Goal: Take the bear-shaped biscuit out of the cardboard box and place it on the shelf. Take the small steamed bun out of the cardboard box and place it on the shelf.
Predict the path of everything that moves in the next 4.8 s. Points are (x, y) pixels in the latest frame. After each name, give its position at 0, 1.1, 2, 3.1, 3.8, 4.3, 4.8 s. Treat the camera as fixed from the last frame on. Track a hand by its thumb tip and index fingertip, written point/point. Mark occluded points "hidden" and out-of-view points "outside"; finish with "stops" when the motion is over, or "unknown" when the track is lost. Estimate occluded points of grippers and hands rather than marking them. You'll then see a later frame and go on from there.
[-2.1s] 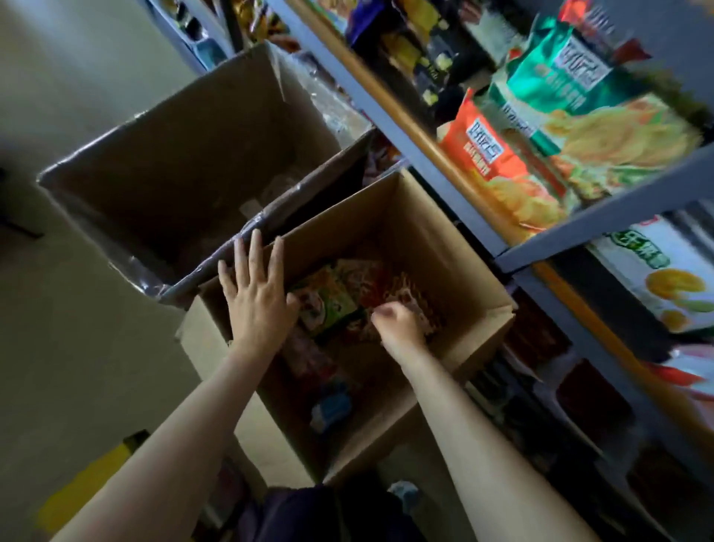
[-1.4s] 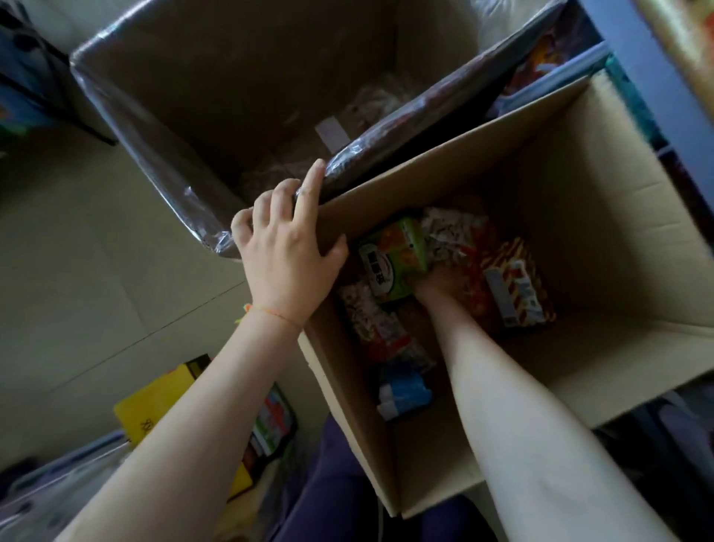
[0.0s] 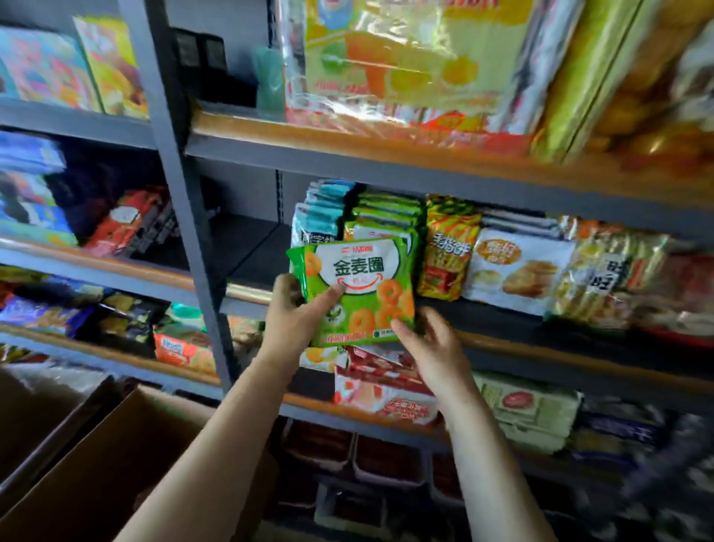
green bag of ring biscuits: (357, 291) (375, 266) stops
blue bag of bear biscuits: outside outside outside (112, 476) (316, 288) (311, 251) (308, 256)
left hand: (345, 289)/(318, 285) (306, 285)/(307, 275) outside (85, 473)/(93, 470) (297, 325)/(298, 307) (298, 258)/(295, 251) (311, 266)/(284, 232)
right hand: (391, 322)/(395, 312) (350, 310)/(353, 310) outside (147, 451)/(111, 467) (297, 313)/(313, 293) (321, 254)/(330, 237) (354, 281)/(359, 269)

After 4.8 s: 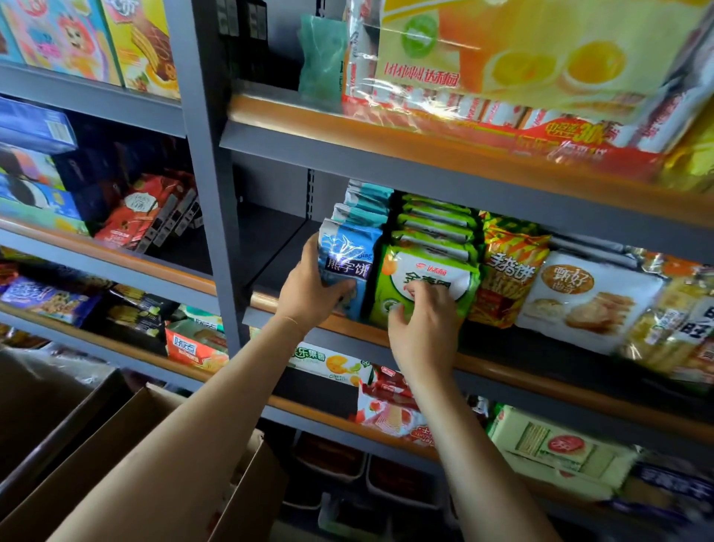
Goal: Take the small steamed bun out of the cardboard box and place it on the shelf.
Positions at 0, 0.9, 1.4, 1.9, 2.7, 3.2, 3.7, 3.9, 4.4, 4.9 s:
yellow and red striped bag of finger biscuits: (217, 489) (217, 489) (208, 481) (216, 491) (160, 442) (447, 398) (576, 304) (516, 296) stops
left hand: (350, 281)/(321, 239) (118, 495)/(107, 477) (98, 498)/(69, 459) (93, 494)/(67, 458) (165, 413)/(161, 406) (438, 362)/(436, 357) (538, 302)/(483, 253) (458, 323)/(455, 266) (450, 323)/(456, 266) (214, 496)/(210, 495)
right hand: (400, 305)/(407, 291) (187, 486)/(190, 487) (188, 490)/(230, 472) (199, 510)/(229, 494) (208, 440)/(201, 422) (457, 433)/(446, 407) (556, 330)/(569, 315) (510, 314)/(519, 299) (529, 319)/(539, 311) (283, 439)/(281, 454)

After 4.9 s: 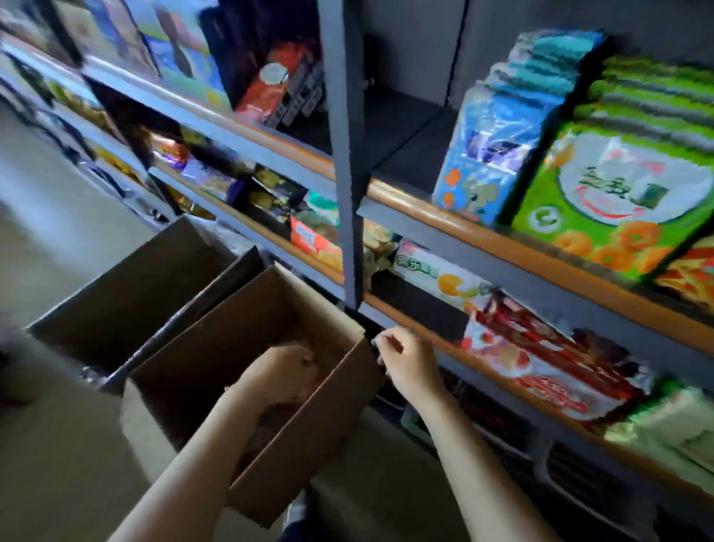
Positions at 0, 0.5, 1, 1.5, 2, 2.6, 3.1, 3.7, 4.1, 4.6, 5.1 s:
red bag of small steamed buns: (256, 441) (256, 441) (244, 436) (239, 429) (258, 363) (533, 332) (499, 204) (389, 181) (401, 170) (398, 68) (414, 91)
left hand: (313, 366)/(311, 365) (168, 385)/(142, 351) (157, 397)/(125, 379) (160, 397)/(126, 375) (260, 389)/(241, 349) (530, 286)/(502, 306) (459, 255)/(460, 238) (371, 204)/(376, 189) (378, 199)/(384, 177) (409, 172)/(403, 126) (432, 162)/(410, 116)
right hand: (379, 338)/(375, 351) (244, 382)/(242, 384) (251, 435)/(268, 424) (252, 422)/(260, 421) (266, 335)/(267, 340) (514, 322)/(495, 324) (475, 246)/(477, 245) (406, 204)/(409, 211) (425, 159)/(427, 171) (426, 57)/(425, 92) (437, 57)/(442, 50)

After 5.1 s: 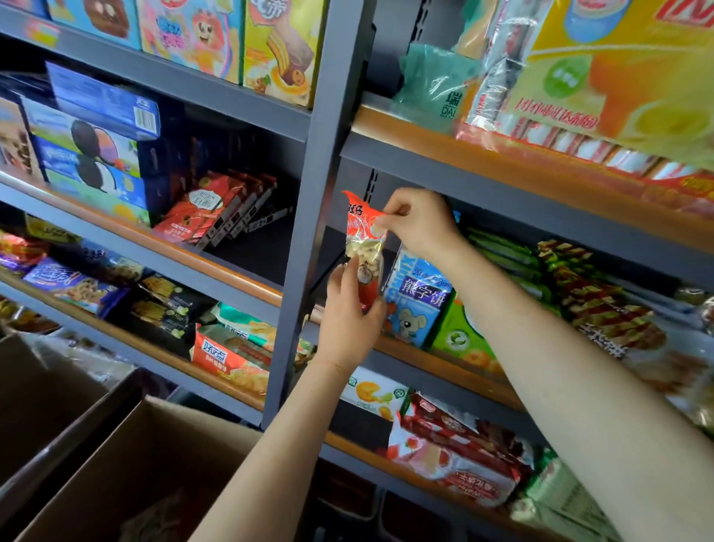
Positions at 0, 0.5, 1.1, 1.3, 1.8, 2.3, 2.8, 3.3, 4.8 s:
red bag of small steamed buns: (366, 246) (358, 231) (374, 223) (378, 219) (384, 212) (387, 209) (388, 198) stops
red bag of small steamed buns: (164, 541) (164, 541) (164, 541) (164, 541) (164, 541) (164, 541) (164, 541) (164, 541) (203, 468)
left hand: (377, 296)/(354, 258) (383, 270)/(352, 230) (400, 236)/(371, 214) (401, 237)/(372, 218) (415, 264)/(404, 230) (415, 265)/(405, 235) (344, 294)/(347, 289) outside (194, 478)/(186, 466)
right hand: (376, 221)/(385, 221) (382, 219)/(384, 207) (397, 212)/(408, 205) (397, 206)/(409, 198) (404, 199)/(410, 189) (412, 198)/(414, 189) (355, 246)/(348, 244) (153, 534)/(147, 539) (204, 417)/(195, 414)

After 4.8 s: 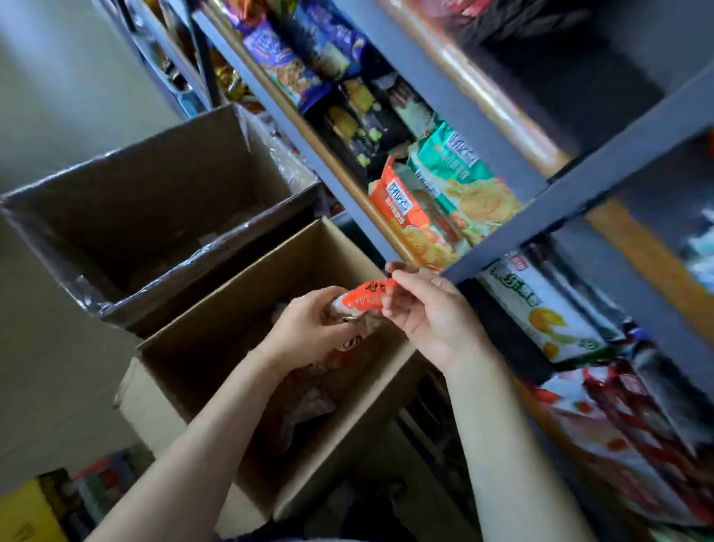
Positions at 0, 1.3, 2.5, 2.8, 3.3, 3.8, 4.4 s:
red bag of small steamed buns: (359, 307) (471, 229) outside outside outside outside outside
left hand: (366, 326)/(358, 308) (533, 266)/(502, 231) outside/(705, 171) outside outside outside outside
right hand: (395, 275)/(389, 268) (547, 302)/(542, 303) outside outside outside outside outside

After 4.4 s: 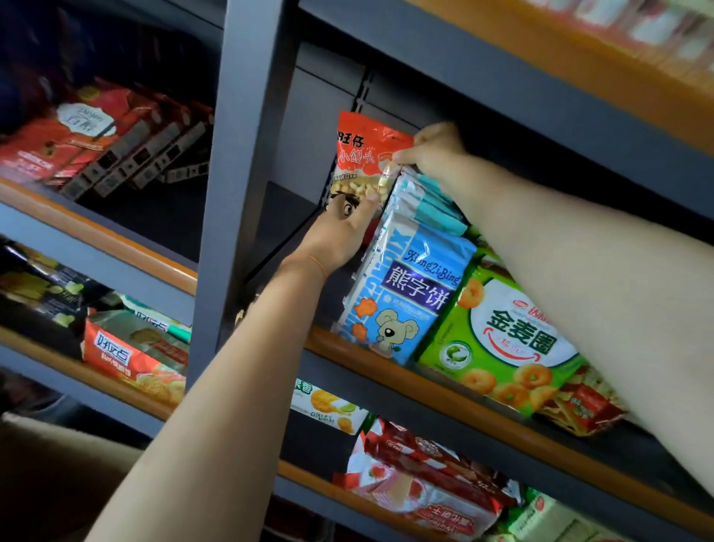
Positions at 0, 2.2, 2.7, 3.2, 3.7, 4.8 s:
red bag of small steamed buns: (364, 168) hidden hidden (386, 162) stops
red bag of small steamed buns: hidden outside outside (298, 454) (398, 370) (316, 191)
left hand: (378, 190)/(345, 191) outside outside (286, 482)/(267, 452) (335, 416)/(316, 384) (372, 301)/(339, 257)
right hand: (389, 157)/(410, 145) outside (56, 514)/(65, 492) (355, 375)/(346, 391) (456, 356)/(439, 395) (346, 179)/(349, 178)

